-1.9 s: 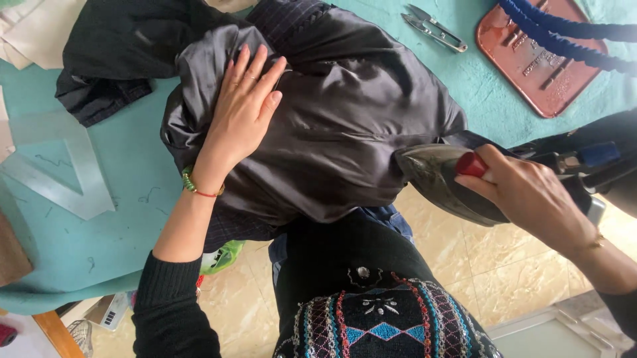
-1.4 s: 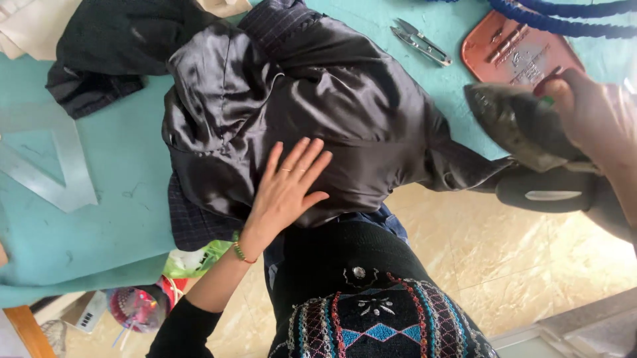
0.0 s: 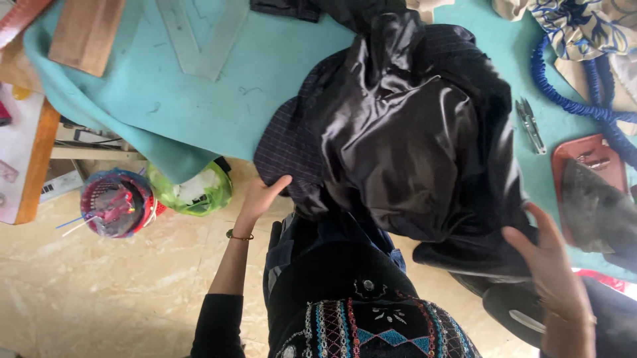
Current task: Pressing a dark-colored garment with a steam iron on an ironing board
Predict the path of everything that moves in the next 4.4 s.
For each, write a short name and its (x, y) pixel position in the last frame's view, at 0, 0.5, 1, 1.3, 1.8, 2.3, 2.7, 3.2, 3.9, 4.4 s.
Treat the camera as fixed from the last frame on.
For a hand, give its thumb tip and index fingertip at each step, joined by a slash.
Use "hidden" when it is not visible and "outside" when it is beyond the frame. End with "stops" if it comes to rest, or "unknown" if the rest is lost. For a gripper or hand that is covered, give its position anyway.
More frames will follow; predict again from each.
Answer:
dark pinstriped jacket with satin lining: (398, 139) (372, 130) (349, 74) (354, 78) (354, 78) (354, 78) (354, 78) (354, 78) (369, 71) (349, 83)
left hand: (289, 178)/(289, 179) (76, 49)/(105, 21) (181, 59)/(170, 53) (284, 178)/(251, 160) (277, 207)/(261, 206) (374, 276)/(392, 228) (384, 257)/(404, 233) (421, 209)/(435, 190) (375, 155)/(366, 123) (338, 164)/(333, 142)

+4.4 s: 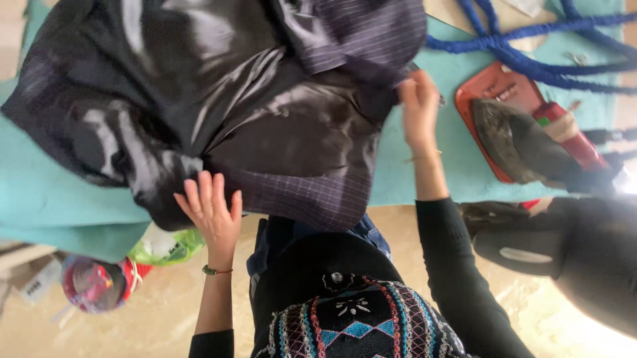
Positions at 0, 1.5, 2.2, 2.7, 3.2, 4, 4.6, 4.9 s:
dark pinstriped jacket with satin lining: (224, 104) (180, 105) (258, 92) (238, 94) (215, 89) (231, 89) (221, 94) (225, 93)
left hand: (238, 191)/(219, 174) (114, 147)/(132, 132) (239, 181)/(253, 179) (118, 159)/(117, 168) outside (44, 34)/(29, 23) (143, 123)/(61, 103) (129, 128)/(82, 108)
right hand: (407, 82)/(401, 81) (149, 92)/(169, 87) (424, 131)/(426, 135) (341, 218)/(365, 201) (374, 209)/(375, 206) (403, 113)/(396, 116) (374, 177)/(397, 153) (440, 150)/(439, 151)

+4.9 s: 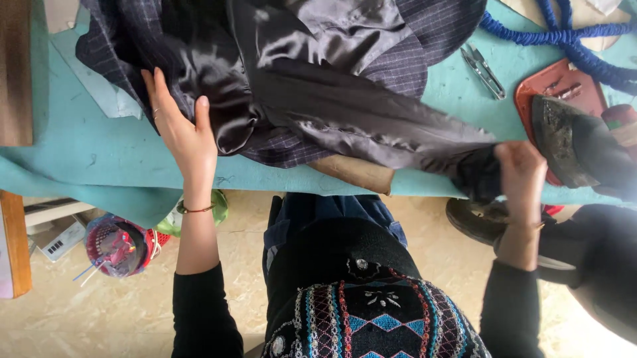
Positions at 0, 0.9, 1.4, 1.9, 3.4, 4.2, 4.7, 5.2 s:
dark pinstriped jacket with satin lining: (289, 70) (294, 72) (302, 60) (289, 68) outside (311, 91) (306, 92) (304, 93)
left hand: (198, 96)/(158, 72) (195, 118)/(188, 122) (155, 117)/(169, 136) (165, 146)/(198, 126) (73, 38)/(85, 9) (191, 178)/(207, 163) (291, 155)/(275, 131) (383, 153)/(373, 115)
right hand: (497, 148)/(496, 150) (468, 135)/(477, 131) unknown

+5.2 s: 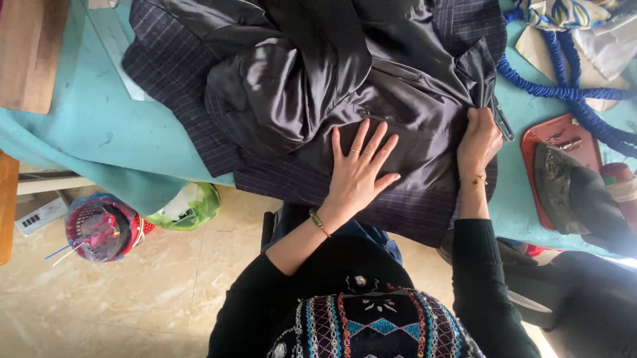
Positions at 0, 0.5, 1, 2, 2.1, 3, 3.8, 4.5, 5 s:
steam iron with red handle: (583, 198) (583, 198) (583, 198) (583, 198) (583, 198) (571, 212) (444, 160) (428, 142) (423, 177)
dark pinstriped jacket with satin lining: (323, 104) (323, 102) (316, 100) (305, 111) (306, 111) (306, 105) stops
left hand: (401, 173)/(399, 135) (358, 138)/(325, 85) (378, 159)/(356, 113) (376, 123)/(379, 88) (375, 121)/(378, 86) (374, 156)/(379, 123) (302, 118)/(320, 59) (295, 126)/(303, 48) (310, 119)/(348, 73)
right hand: (471, 110)/(473, 118) (366, 117)/(364, 83) (441, 132)/(450, 105) (434, 131)/(436, 99) (452, 125)/(458, 94) (613, 201)/(607, 201) (435, 168)/(472, 157) (417, 140)/(456, 134) (417, 193)/(449, 171)

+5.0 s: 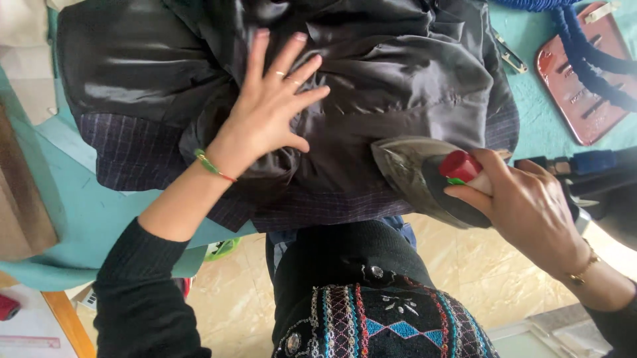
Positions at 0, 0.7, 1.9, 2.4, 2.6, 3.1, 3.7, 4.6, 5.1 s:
steam iron with red handle: (453, 183) (442, 142) (385, 148) (368, 131) (383, 155) (486, 214) (454, 134) (487, 165) (416, 100)
left hand: (306, 150)/(327, 89) (287, 160)/(277, 61) (280, 158)/(268, 57) (276, 157)/(262, 56) (274, 157)/(262, 55) (344, 126)/(332, 66) (392, 64)/(409, 41) (397, 37)/(402, 27) (306, 61)/(305, 38)
right hand: (450, 195)/(477, 160) (427, 138)/(464, 125) (358, 157)/(386, 135) (337, 139)/(370, 113) (356, 169)/(385, 148) (481, 225)/(497, 193) (424, 140)/(459, 121) (482, 184)/(497, 149) (389, 80)/(428, 56)

